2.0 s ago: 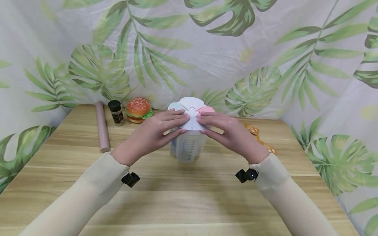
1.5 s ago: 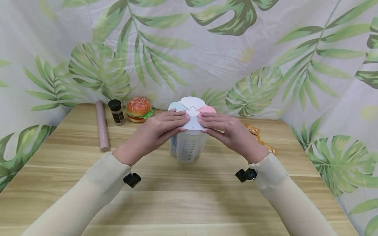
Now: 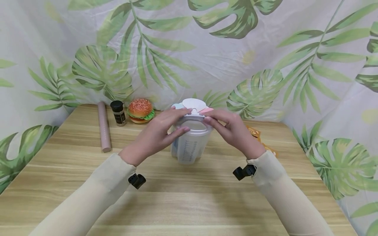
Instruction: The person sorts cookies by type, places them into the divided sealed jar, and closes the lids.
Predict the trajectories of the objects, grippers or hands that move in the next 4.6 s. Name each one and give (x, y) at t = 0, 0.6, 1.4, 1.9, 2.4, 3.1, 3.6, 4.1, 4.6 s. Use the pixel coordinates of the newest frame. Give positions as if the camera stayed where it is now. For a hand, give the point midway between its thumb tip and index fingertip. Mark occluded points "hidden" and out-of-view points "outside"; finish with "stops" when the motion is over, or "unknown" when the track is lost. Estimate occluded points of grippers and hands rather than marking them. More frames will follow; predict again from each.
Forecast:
orange wrapped cookie packet: (271, 150) (271, 150) (271, 150) (271, 150) (265, 149) (269, 153) (274, 156) (263, 141) (236, 124)
right hand: (197, 120) (198, 111) (223, 114) (249, 136) (258, 147) (262, 148) (265, 149) (257, 134) (236, 119)

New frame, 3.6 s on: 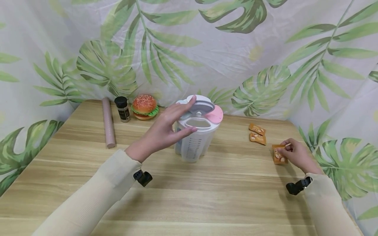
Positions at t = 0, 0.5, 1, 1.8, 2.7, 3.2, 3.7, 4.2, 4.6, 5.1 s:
orange wrapped cookie packet: (279, 155) (269, 139) (243, 123) (199, 121) hidden hidden (189, 155) stops
right hand: (270, 147) (263, 132) (242, 117) (198, 121) (195, 129) (197, 130) (233, 119) (249, 132) (247, 137) (247, 138)

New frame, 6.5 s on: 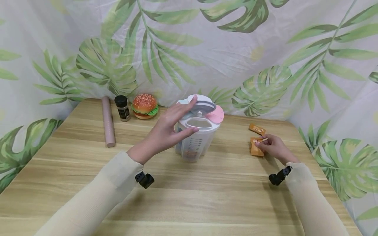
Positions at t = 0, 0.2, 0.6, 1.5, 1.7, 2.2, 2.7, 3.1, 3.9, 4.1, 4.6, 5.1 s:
orange wrapped cookie packet: (257, 147) (254, 141) (248, 120) (209, 117) (204, 121) (201, 124) (193, 149) (193, 149) hidden hidden hidden hidden
right hand: (248, 141) (247, 136) (242, 116) (208, 115) (203, 120) (200, 126) (200, 128) (199, 129) (224, 118) (245, 112) (251, 126) (248, 133)

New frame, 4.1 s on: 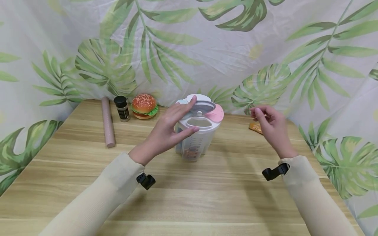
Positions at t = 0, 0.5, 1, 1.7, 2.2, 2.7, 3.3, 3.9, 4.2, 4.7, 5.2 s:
orange wrapped cookie packet: (256, 128) (255, 127) (254, 128) (258, 134) (261, 138) (254, 129) (242, 115) (211, 111) (203, 114) (198, 118) (197, 121)
right hand: (244, 111) (251, 125) (248, 132) (251, 133) (253, 134) (247, 125) (237, 113) (211, 112) (202, 116) (197, 121) (195, 126)

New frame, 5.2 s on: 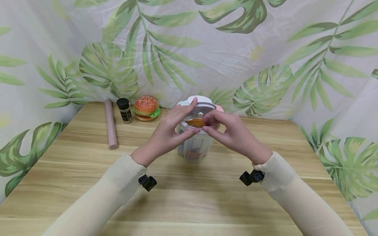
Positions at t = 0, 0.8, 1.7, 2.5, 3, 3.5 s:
white hinged jar lid flap: (202, 108) (202, 108) (199, 114) (202, 121) (201, 123) (201, 124)
left hand: (190, 115) (190, 115) (191, 116) (190, 121) (190, 124) (190, 125)
right hand: (196, 127) (199, 123) (204, 114) (203, 125) (203, 130) (202, 131)

